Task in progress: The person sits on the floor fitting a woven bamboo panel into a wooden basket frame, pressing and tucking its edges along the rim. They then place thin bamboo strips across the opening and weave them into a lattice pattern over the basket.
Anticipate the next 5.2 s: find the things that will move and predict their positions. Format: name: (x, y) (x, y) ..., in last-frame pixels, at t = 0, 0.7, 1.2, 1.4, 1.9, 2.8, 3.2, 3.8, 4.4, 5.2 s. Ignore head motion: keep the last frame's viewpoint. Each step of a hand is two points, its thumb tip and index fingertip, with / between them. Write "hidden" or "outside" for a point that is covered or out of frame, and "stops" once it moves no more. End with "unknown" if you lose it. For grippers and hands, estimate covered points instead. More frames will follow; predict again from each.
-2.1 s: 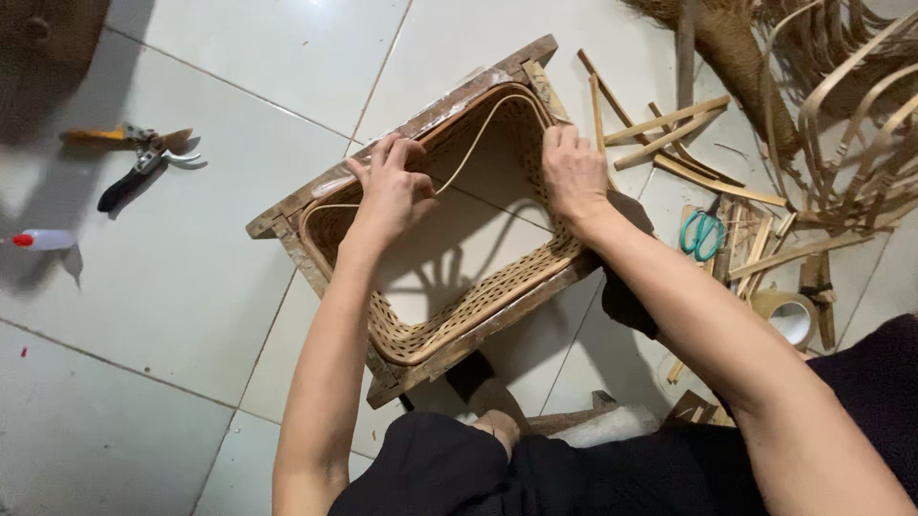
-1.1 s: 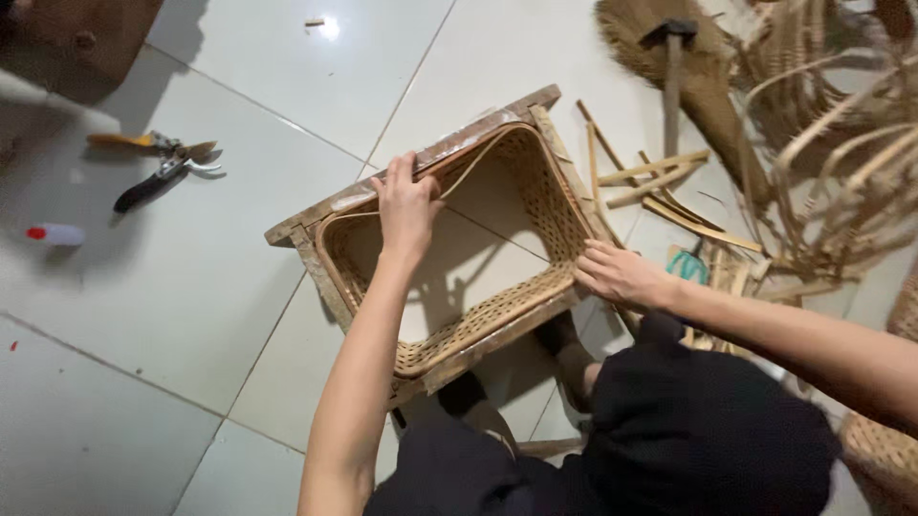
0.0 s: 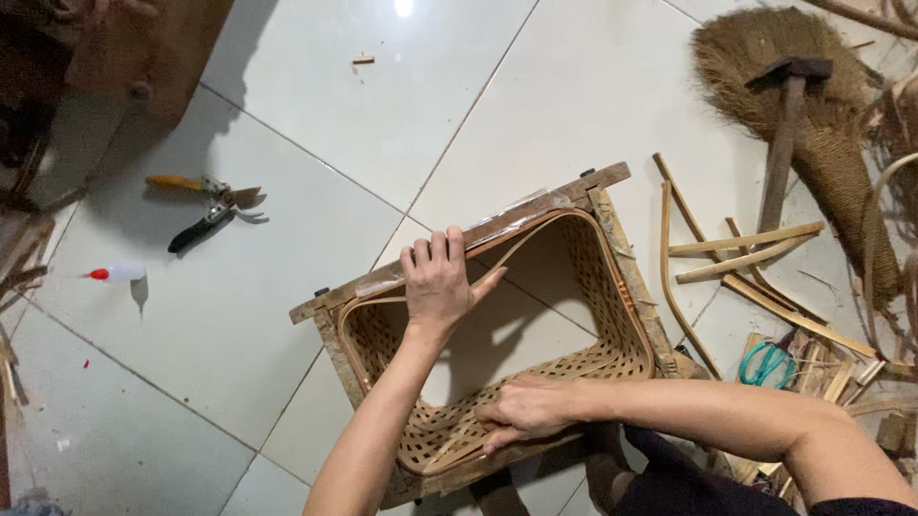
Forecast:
wooden frame with woven bamboo basket: (491, 341) (491, 338) (490, 338) (491, 339) (498, 338) (498, 338) (506, 323) (479, 337) (482, 334) (497, 336)
left hand: (503, 267)/(450, 231) (500, 265)/(450, 234) (497, 260)/(452, 239) (495, 259)/(451, 240) (348, 287)/(332, 294) (386, 352)/(380, 347) (428, 438)/(416, 428) (546, 411)/(543, 398) (559, 418)/(543, 394) (549, 427)/(536, 406)
right hand: (489, 454)/(502, 424) (476, 431)/(492, 405) (476, 430)/(490, 402) (480, 433)/(495, 408) (466, 308)/(463, 283) (481, 313)/(468, 302) (497, 420)/(496, 408) (642, 378)/(645, 365) (645, 369)/(643, 354) (367, 396)/(396, 377)

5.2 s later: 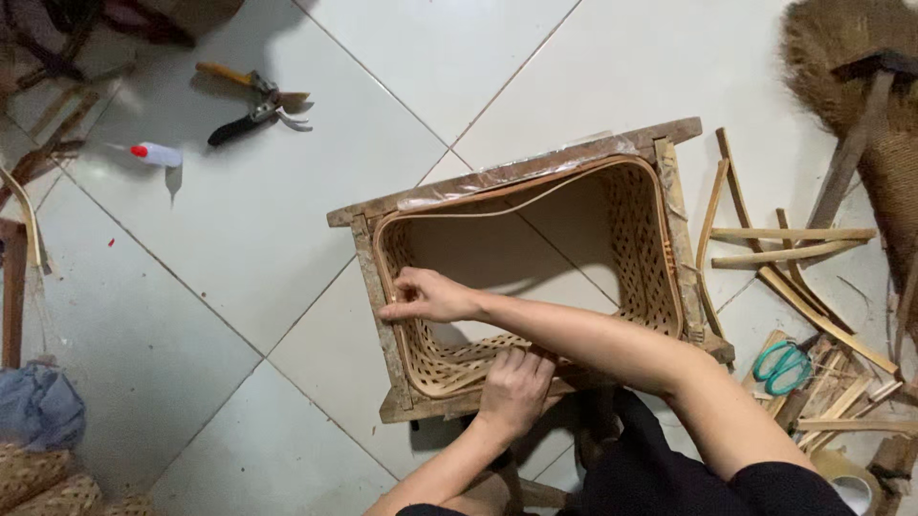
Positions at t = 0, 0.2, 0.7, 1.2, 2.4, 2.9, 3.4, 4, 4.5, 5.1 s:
knife with dark blade and wooden handle: hidden hidden hidden hidden (725, 402) (687, 382) (762, 337) (743, 248) (771, 226) (712, 370)
left hand: (556, 380)/(546, 357) (557, 386)/(550, 358) (553, 397)/(548, 364) (539, 209)/(502, 160) (507, 204)/(478, 167) (498, 203)/(473, 162) (551, 179)/(567, 163) (548, 182)/(569, 164) (548, 178)/(568, 162) (651, 212)/(618, 206)
right hand: (384, 315)/(413, 305) (386, 317)/(411, 311) (386, 318)/(410, 309) (389, 318)/(398, 309) (641, 283)/(625, 267) (668, 358)/(671, 330) (725, 275)/(720, 271) (644, 187)/(647, 175) (655, 183)/(665, 177) (653, 257)/(668, 247)

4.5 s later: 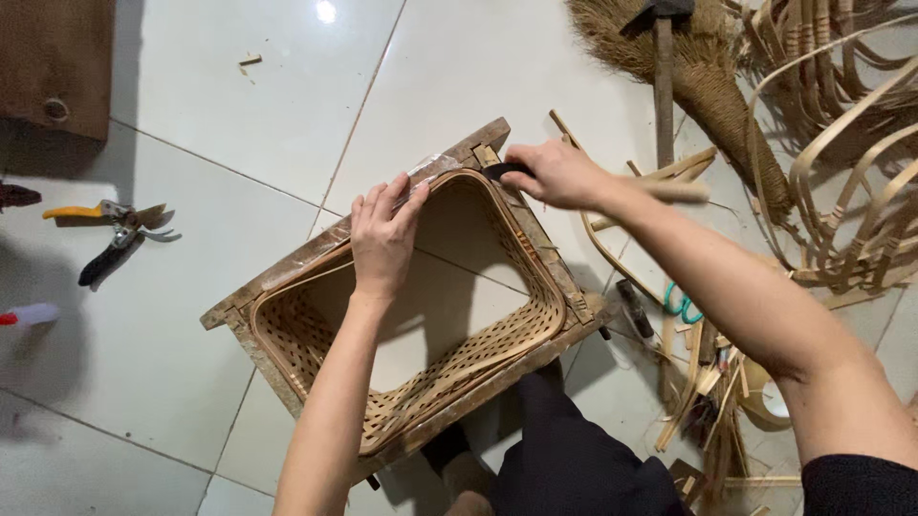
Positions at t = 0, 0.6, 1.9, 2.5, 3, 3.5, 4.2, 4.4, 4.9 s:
wooden frame with woven bamboo basket: (407, 308) (412, 304) (400, 310) (331, 266) (340, 261) (426, 294) (430, 327) (431, 324) (397, 364)
long curved bamboo strip: (591, 234) (591, 234) (591, 234) (591, 234) (591, 234) (627, 205) (394, 333) (387, 364) (420, 274)
knife with dark blade and wooden handle: (602, 185) (613, 329) (671, 316) (607, 352) stops
left hand: (412, 205)/(422, 186) (514, 204)/(491, 206) (495, 377)/(506, 335) (386, 377)/(403, 330) (506, 339)/(471, 310) (539, 412)/(523, 395) (253, 347)/(289, 336) (252, 341)/(288, 323) outside
right hand: (505, 178)/(514, 169) (534, 242)/(545, 228) (625, 253)/(630, 257) (640, 274)/(644, 266) (631, 282)/(640, 280) (697, 218)/(710, 219) (272, 334)/(299, 330) (252, 326)/(281, 333) (264, 206)/(293, 212)

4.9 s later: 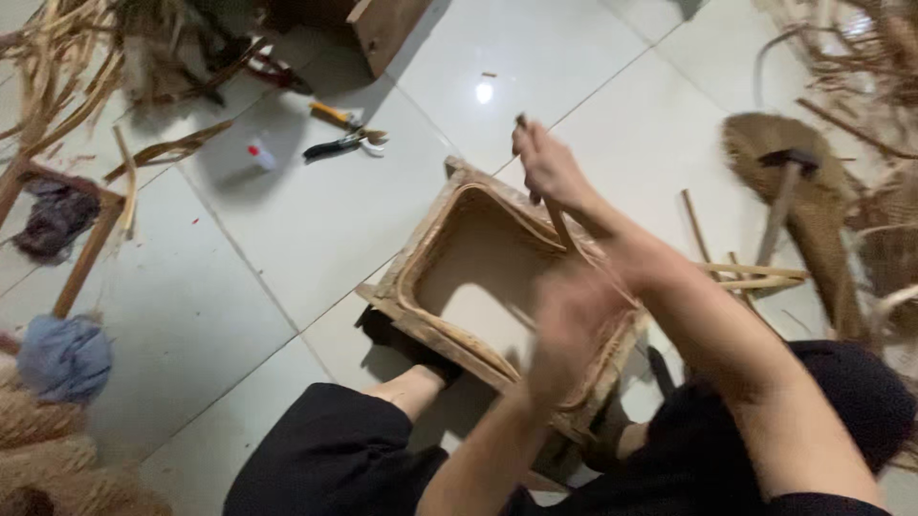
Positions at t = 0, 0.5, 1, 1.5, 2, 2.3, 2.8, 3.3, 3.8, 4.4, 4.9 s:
long curved bamboo strip: (562, 232) (654, 249) (592, 264) (576, 264) (542, 256) (531, 267) (526, 271) (510, 272) (536, 245) stops
long darker bamboo strip: (703, 251) (703, 251) (703, 251) (703, 251) (703, 251) (703, 251) (703, 251) (702, 262) (701, 272) (532, 240) (534, 289)
left hand: (596, 276)/(644, 257) outside (626, 289)/(616, 261) (615, 300)/(616, 287) (589, 288)/(598, 294) (563, 281)/(598, 294) (592, 287)/(595, 289) (580, 291)/(575, 302) (575, 396)/(567, 379) (594, 342)/(586, 315) (591, 348)/(597, 343)
right hand: (512, 126)/(512, 145) (619, 89)/(605, 91) (522, 132)/(522, 135) (505, 173)/(514, 173) (472, 199)/(476, 193) (469, 219)/(475, 217) (465, 226)/(469, 226) (664, 211)/(659, 198) (683, 228)/(682, 225) (508, 221)/(504, 222) (459, 220)/(475, 219)

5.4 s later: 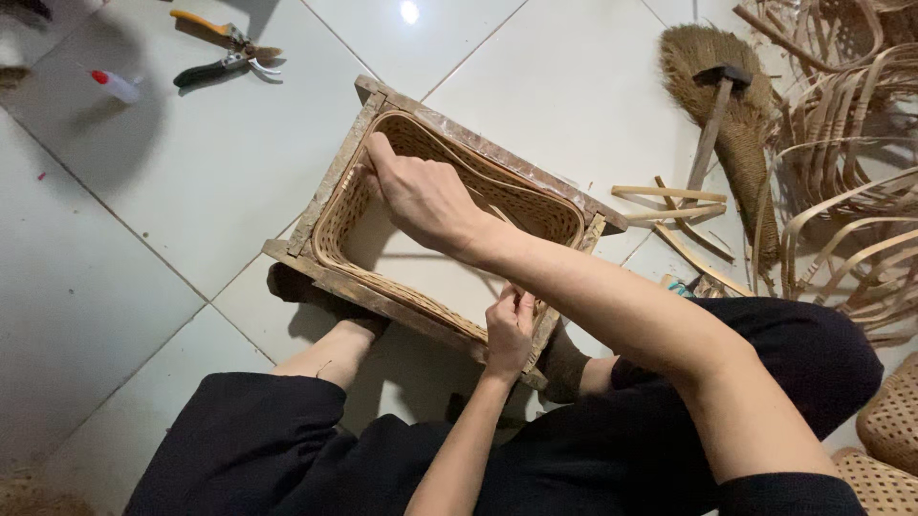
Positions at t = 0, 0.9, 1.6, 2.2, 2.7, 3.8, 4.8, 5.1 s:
wooden frame with woven bamboo basket: (445, 229) (445, 229) (445, 229) (457, 240) (460, 153) (447, 206) (456, 197) (459, 197)
long darker bamboo strip: (459, 236) (428, 237) (442, 249) (478, 173) stops
hammer with wooden handle: (711, 126) (711, 126) (711, 126) (711, 126) (711, 126) (711, 118) (648, 287) (649, 295)
left hand: (529, 286)/(532, 282) (495, 266)/(487, 253) (503, 258)/(507, 257) (465, 151)/(462, 138) (409, 256)/(414, 198) (463, 322)/(463, 269) (479, 305)/(478, 263) (481, 303)/(479, 261)
right hand: (367, 173)/(385, 159) (373, 206)/(369, 190) (385, 207)/(381, 197) (497, 348)/(484, 325) (549, 229)/(543, 204) (690, 144)/(711, 135) (625, 308)/(625, 285) (618, 319)/(627, 288)

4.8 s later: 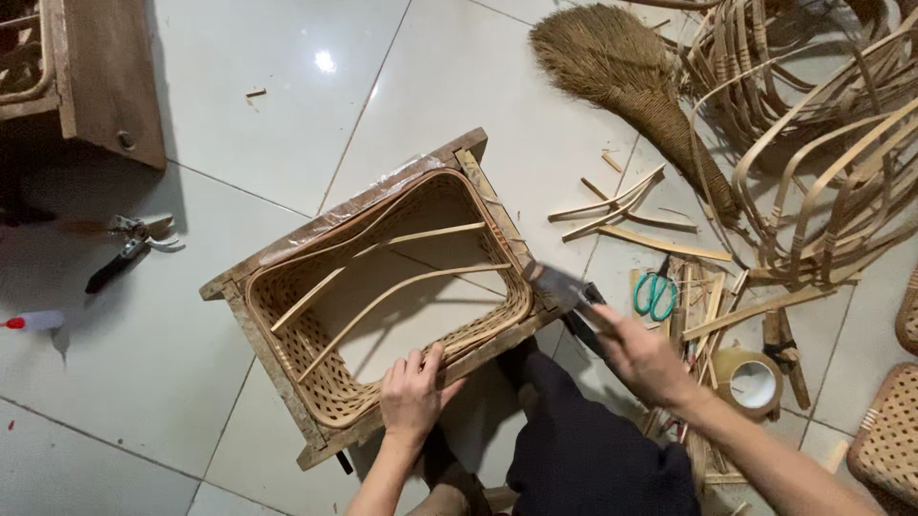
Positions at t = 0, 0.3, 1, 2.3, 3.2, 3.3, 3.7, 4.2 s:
short flat bamboo strip: (610, 218) (610, 218) (610, 218) (611, 219) (471, 273) stops
hammer with wooden handle: (602, 327) (603, 343) (511, 205) (578, 283) stops
left hand: (457, 385)/(438, 347) (458, 382)/(437, 345) (464, 384)/(441, 348) (466, 384)/(450, 346) (472, 383)/(458, 354) (472, 382)/(457, 353) (455, 343)/(434, 306) (385, 219)/(378, 206)
right hand: (600, 335)/(592, 309) (597, 352)/(593, 317) (527, 225)/(526, 197) (566, 233)/(567, 224) (427, 179)/(428, 192) (430, 182)/(429, 198) (420, 191)/(425, 204) (403, 201)/(417, 203)

